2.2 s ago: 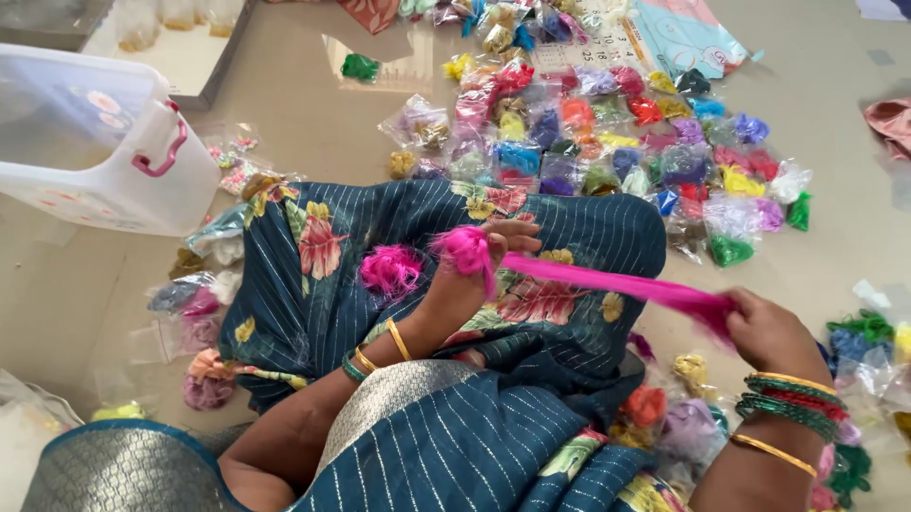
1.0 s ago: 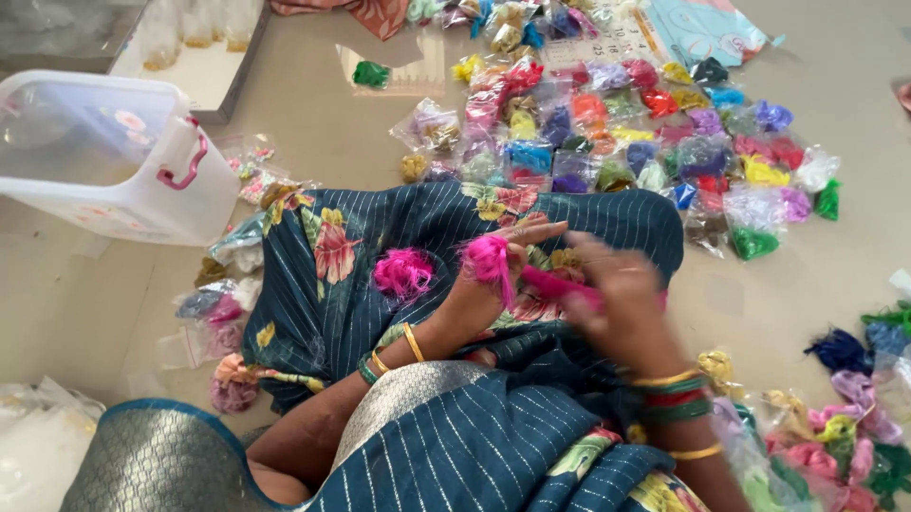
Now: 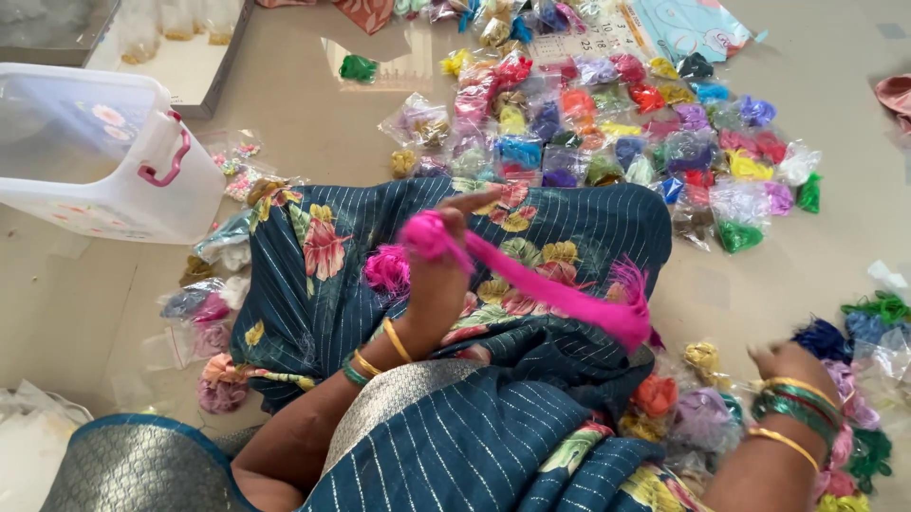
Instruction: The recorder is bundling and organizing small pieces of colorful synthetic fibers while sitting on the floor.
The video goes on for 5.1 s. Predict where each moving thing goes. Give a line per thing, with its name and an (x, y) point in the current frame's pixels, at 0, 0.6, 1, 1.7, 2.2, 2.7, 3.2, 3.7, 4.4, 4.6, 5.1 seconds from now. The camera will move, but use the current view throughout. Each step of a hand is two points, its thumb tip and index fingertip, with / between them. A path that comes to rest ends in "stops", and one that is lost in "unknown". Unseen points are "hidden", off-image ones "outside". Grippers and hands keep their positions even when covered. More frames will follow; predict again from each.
long bright pink fiber bundle: (534, 284) (550, 287) (553, 293) (592, 260) (540, 296) (600, 292) (521, 289) (559, 299) (584, 277) (553, 291) (544, 261)
left hand: (457, 207)/(494, 200) (562, 266)/(588, 234) (527, 260)/(533, 214) (509, 227)/(537, 220) (581, 309)/(608, 277) (506, 233)/(536, 232) (565, 282)/(591, 256) (524, 252)/(551, 241) (501, 228)/(528, 207) (521, 241)/(549, 218) (501, 223)/(537, 205)
right hand: (743, 350)/(764, 355) (546, 294)/(543, 254) (711, 339)/(729, 313) (738, 288)/(717, 274) (546, 332)/(529, 264) (757, 332)/(763, 314) (542, 318)/(523, 281) (702, 324)/(714, 295) (719, 306)/(703, 291) (677, 314)/(691, 271) (642, 294)/(616, 276)

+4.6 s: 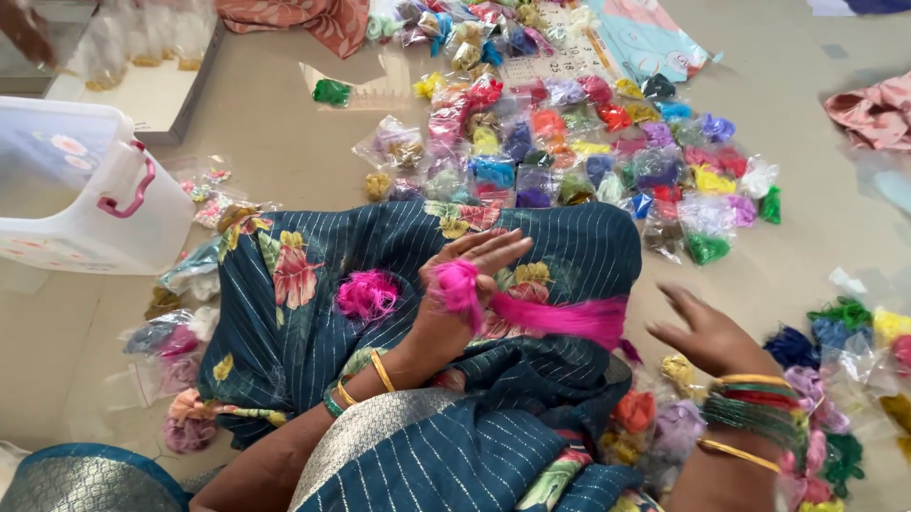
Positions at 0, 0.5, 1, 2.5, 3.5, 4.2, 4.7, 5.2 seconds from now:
long bright pink fiber bundle: (530, 316) (521, 283) (536, 325) (531, 315) (522, 322) (523, 319) (501, 296) (518, 324)
left hand: (496, 267)/(522, 243) (475, 249)/(510, 230) (531, 294)/(564, 276) (481, 265)/(480, 228) (496, 271)/(513, 235) (462, 252)/(497, 228) (500, 273)/(531, 250) (486, 270)/(506, 254)
right hand: (653, 329)/(664, 286) (618, 311)/(593, 294) (562, 320)/(566, 254) (668, 335)/(670, 307) (638, 301)/(638, 259) (700, 343)/(700, 335) (548, 320)/(525, 296) (652, 317)/(654, 288)

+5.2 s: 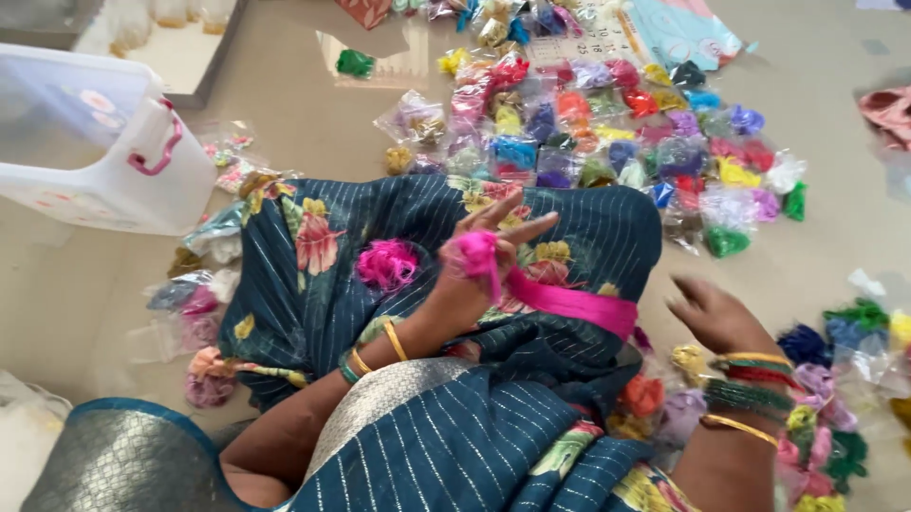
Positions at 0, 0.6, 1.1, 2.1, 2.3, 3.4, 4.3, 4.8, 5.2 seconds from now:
long bright pink fiber bundle: (544, 299) (513, 257) (466, 282) (445, 217) (450, 208) (427, 190) (429, 194) (437, 221) (433, 209)
left hand: (515, 244)/(536, 229) (384, 181)/(413, 206) (248, 277)/(222, 287) (437, 211)/(458, 210) (448, 218)/(464, 223) (430, 197)/(427, 179) (428, 213)/(429, 206) (430, 213)/(441, 215) (424, 205)/(434, 208)
right hand: (670, 305)/(674, 276) (633, 300)/(615, 309) (602, 280)/(606, 286) (469, 227)/(466, 220) (440, 187)/(438, 185) (453, 213)/(453, 207) (441, 216)/(436, 201) (453, 215)/(454, 206) (438, 214)/(436, 206)

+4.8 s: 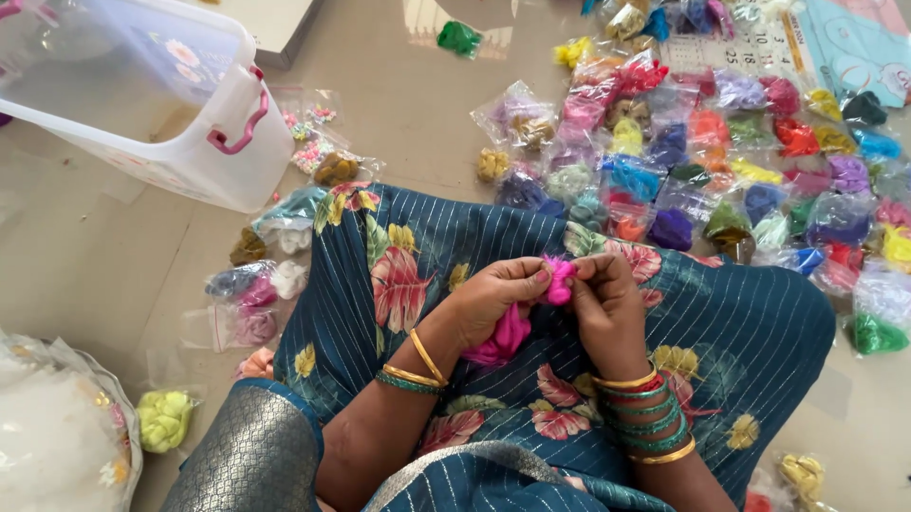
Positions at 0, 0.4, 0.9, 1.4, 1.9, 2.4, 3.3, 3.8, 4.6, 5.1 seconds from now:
long bright pink fiber bundle: (552, 284) (553, 272) (638, 281) (675, 312) (638, 301) (633, 214) (567, 172) (530, 166) (487, 147) (480, 155)
left hand: (548, 275)/(559, 277) (543, 264)/(552, 267) (568, 315)/(571, 288) (573, 310)/(570, 295) (570, 290)/(586, 276) (592, 232)/(579, 217) (539, 130)/(574, 166) (552, 155)/(561, 166) (506, 150)/(477, 119) (531, 88)/(487, 47)
right hand: (573, 279)/(579, 271) (562, 282)/(560, 271) (744, 276)/(736, 265) (827, 309)/(806, 294) (655, 318)/(642, 280) (660, 189)/(640, 176) (564, 174)/(560, 155) (547, 185)/(537, 159) (543, 191)/(536, 188) (559, 231)/(532, 223)

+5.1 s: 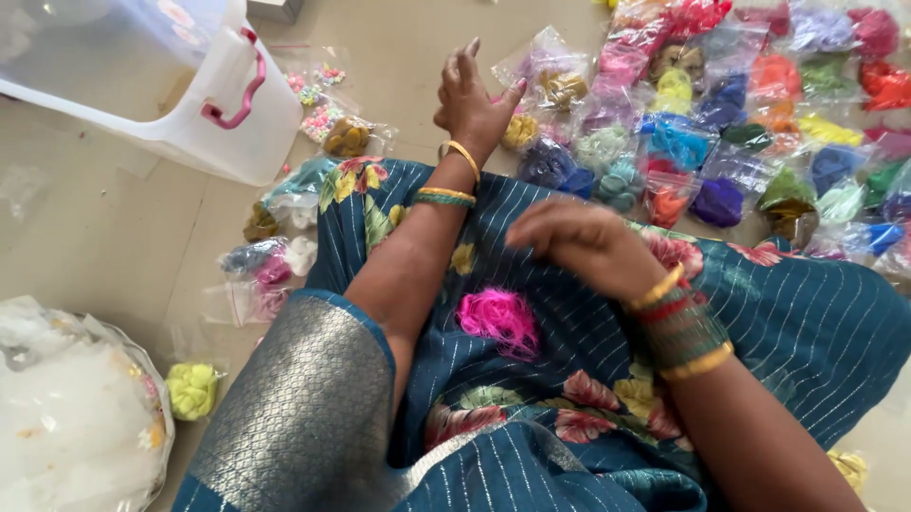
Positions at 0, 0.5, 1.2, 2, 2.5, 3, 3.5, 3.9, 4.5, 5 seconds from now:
long bright pink fiber bundle: (471, 155) (453, 175) stops
tangled bright pink fiber bundle: (497, 319) (689, 365) (575, 384) (582, 373) (627, 388) (583, 387) (579, 402) (576, 407) (598, 387) (676, 411)
left hand: (523, 86)/(475, 42) (509, 295)/(565, 294) (545, 367)/(575, 322) (587, 413)/(602, 370) (584, 432)/(602, 400) (595, 414)/(595, 401) (589, 423)/(600, 411) (583, 408)/(592, 408) (568, 369)/(572, 373) (573, 416)/(581, 376)
right hand: (545, 251)/(516, 243) (643, 386)/(649, 366) (578, 441)/(556, 421) (589, 445)/(609, 358) (776, 450)/(749, 430) (603, 446)/(624, 416) (625, 458)/(632, 428) (631, 459)/(629, 429) (669, 484)/(658, 450) outside

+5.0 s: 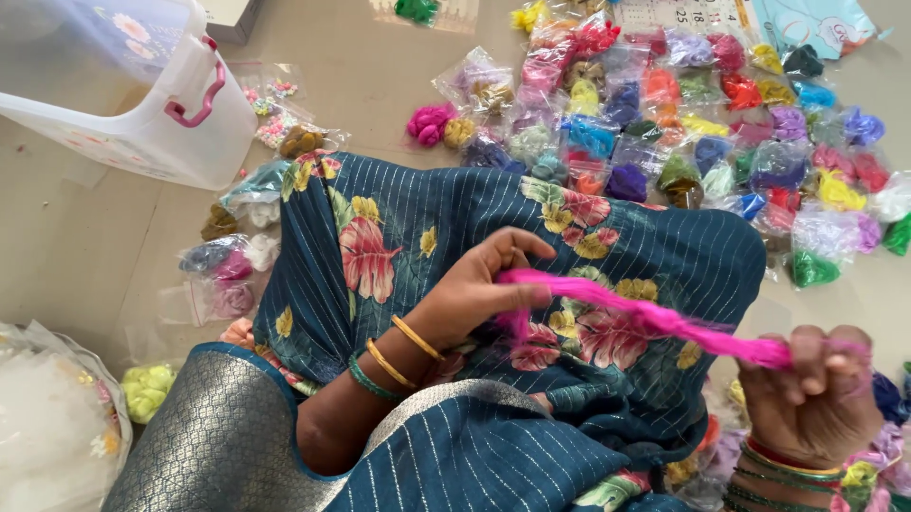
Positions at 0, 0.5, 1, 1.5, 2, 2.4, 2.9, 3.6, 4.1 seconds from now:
tangled bright pink fiber bundle: (636, 313) (627, 307) (551, 294) (584, 326) (573, 321) (564, 317) (571, 330) (565, 329) (558, 332)
left hand: (545, 293)/(550, 262) (540, 292)/(541, 280) (511, 265)/(510, 238) (584, 319)/(584, 309) (570, 316)/(571, 300) (571, 318)/(575, 296) (560, 317)/(563, 303) (558, 299)/(568, 299) (561, 298)/(561, 303)
right hand: (846, 373)/(832, 391) (749, 319)/(775, 281) (646, 320)/(624, 292) (613, 316)/(602, 298) (592, 322)/(588, 295) (588, 332)/(593, 316) (583, 340)/(587, 326) (601, 325)/(596, 305) (574, 318)/(575, 296)

